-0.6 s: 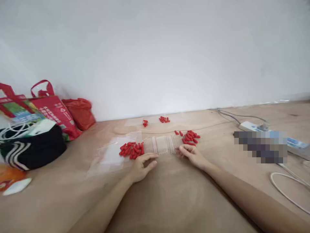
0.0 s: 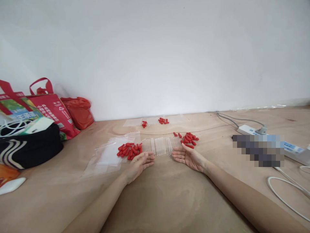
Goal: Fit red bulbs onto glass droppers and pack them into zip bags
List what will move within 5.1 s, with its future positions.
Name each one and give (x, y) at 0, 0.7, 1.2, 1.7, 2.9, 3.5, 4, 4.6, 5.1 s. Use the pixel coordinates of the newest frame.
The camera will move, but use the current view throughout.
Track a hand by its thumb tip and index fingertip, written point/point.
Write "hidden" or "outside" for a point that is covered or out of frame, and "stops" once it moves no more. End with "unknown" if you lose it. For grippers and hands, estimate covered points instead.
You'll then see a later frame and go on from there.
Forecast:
left hand: (149, 154)/(154, 154) (149, 148)/(149, 150) (154, 143)/(152, 146) unknown
right hand: (181, 144)/(175, 149) (175, 157)/(173, 158) (189, 145)/(190, 144) (189, 146)/(190, 147) (167, 158)/(163, 157) (167, 159)/(162, 157) (167, 160)/(163, 159) (166, 163)/(165, 163) (166, 161)/(166, 161)

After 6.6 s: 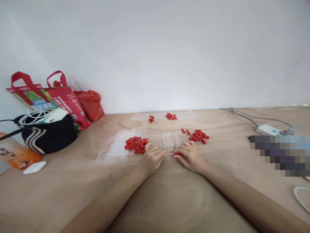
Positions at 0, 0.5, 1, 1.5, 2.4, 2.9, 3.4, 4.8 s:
red rubber bulb: (178, 154) (163, 133) (154, 134) stops
clear glass dropper tube: (168, 154) (155, 139) (153, 142) hidden hidden hidden hidden (152, 141)
clear glass dropper tube: hidden hidden hidden hidden hidden hidden (161, 137) (168, 152)
left hand: (166, 154)/(166, 156) (154, 143)/(155, 142) (154, 144)/(156, 145) (161, 143)/(158, 142) (159, 141)/(156, 142) (161, 139)/(158, 139) (161, 139)/(158, 142) (162, 154)/(166, 153)
right hand: (175, 156)/(175, 156) (189, 140)/(188, 140) (187, 144)/(186, 145) (193, 138)/(193, 138) (196, 135)/(197, 137) (196, 137)/(198, 137) (197, 138)/(197, 138) (178, 157)/(175, 155)

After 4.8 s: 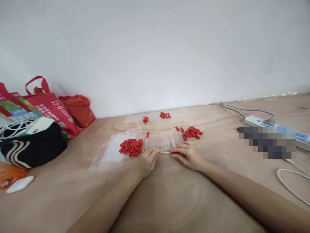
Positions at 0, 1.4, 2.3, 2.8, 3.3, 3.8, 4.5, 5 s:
red rubber bulb: (174, 153) (175, 158) (174, 155) (174, 154) (147, 131) (144, 135) stops
clear glass dropper tube: (164, 152) (166, 157) (165, 157) (164, 156) (142, 139) hidden hidden hidden
left hand: (158, 154)/(162, 153) (159, 158)/(166, 156) (162, 157)/(162, 159) (163, 156)/(164, 158) (142, 140)/(143, 140) (145, 142)/(145, 141) (165, 139)/(161, 139) (165, 138)/(162, 141)
right hand: (173, 156)/(170, 154) (172, 162)/(172, 161) (171, 159)/(171, 159) (170, 157)/(170, 157) (190, 134)/(188, 134) (186, 136)/(186, 135) (186, 135)/(184, 134) (185, 133)/(186, 134)

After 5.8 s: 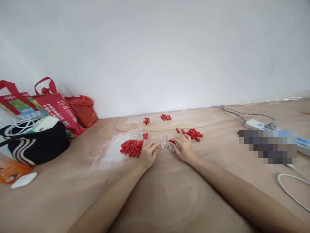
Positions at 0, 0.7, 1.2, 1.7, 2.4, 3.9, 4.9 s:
red rubber bulb: (172, 141) (170, 146) (170, 149) (171, 149) (172, 151) (171, 153) (148, 135)
clear glass dropper tube: (161, 144) (162, 147) (162, 149) (162, 149) (163, 151) (163, 153) (145, 142)
left hand: (159, 147)/(162, 145) (158, 148)/(164, 146) (156, 150)/(165, 149) (156, 150)/(163, 149) (159, 151)/(165, 151) (162, 152)/(162, 155) (151, 144)/(150, 144)
right hand: (171, 144)/(170, 143) (170, 147)/(167, 147) (170, 149)/(168, 149) (170, 150)/(168, 151) (168, 153)/(168, 153) (169, 154)/(167, 154) (187, 136)/(185, 131)

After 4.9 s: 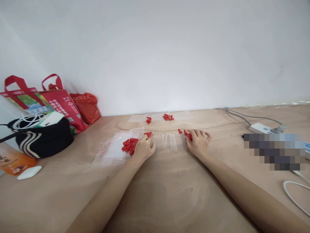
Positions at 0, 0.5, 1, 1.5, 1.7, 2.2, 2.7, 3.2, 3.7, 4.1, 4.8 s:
red rubber bulb: hidden hidden hidden (189, 138) (190, 136) (173, 149) (173, 150) stops
clear glass dropper tube: hidden hidden (167, 136) (158, 143) (161, 146) (163, 149) (164, 150) stops
left hand: (153, 143)/(152, 143) (166, 139)/(163, 139) (166, 138)/(164, 139) (156, 146)/(158, 145) (156, 149)/(161, 147) (160, 150)/(162, 150) (160, 152)/(165, 150) (156, 152)/(166, 152) (158, 153)/(166, 153) (160, 154)/(166, 154) (162, 151)/(167, 152)
right hand: (189, 137)/(187, 132) (188, 136)/(191, 139) (187, 139)/(191, 140) (188, 140)/(190, 143) (186, 138)/(187, 141) (175, 151)/(170, 149) (173, 153)/(169, 151) (172, 154)/(169, 154) (171, 156)/(170, 155) (171, 156)/(170, 156) (172, 154)/(170, 154)

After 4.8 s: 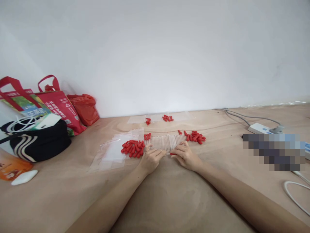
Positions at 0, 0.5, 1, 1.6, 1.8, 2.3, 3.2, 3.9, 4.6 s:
red rubber bulb: (173, 153) (160, 133) (150, 135) hidden hidden hidden hidden hidden hidden
clear glass dropper tube: (165, 153) (153, 139) (148, 143) hidden hidden hidden hidden hidden hidden
red rubber bulb: hidden hidden hidden hidden hidden (196, 138) (176, 151) (173, 153) (173, 156)
clear glass dropper tube: hidden hidden hidden hidden hidden (164, 139) (163, 151) (164, 154) (165, 155)
left hand: (162, 152)/(167, 154) (151, 143)/(153, 141) (152, 146)/(153, 148) (165, 141)/(161, 141) (165, 140)/(161, 141) (164, 138)/(161, 142) (160, 152)/(161, 153) (162, 153)/(163, 155) (161, 154)/(165, 156)
right hand: (172, 155)/(171, 155) (179, 149)/(177, 142) (185, 144)/(183, 143) (193, 136)/(195, 137) (192, 137)/(195, 137) (197, 141)/(193, 137) (173, 153)/(174, 151) (171, 155)/(167, 154) (171, 158)/(169, 158)

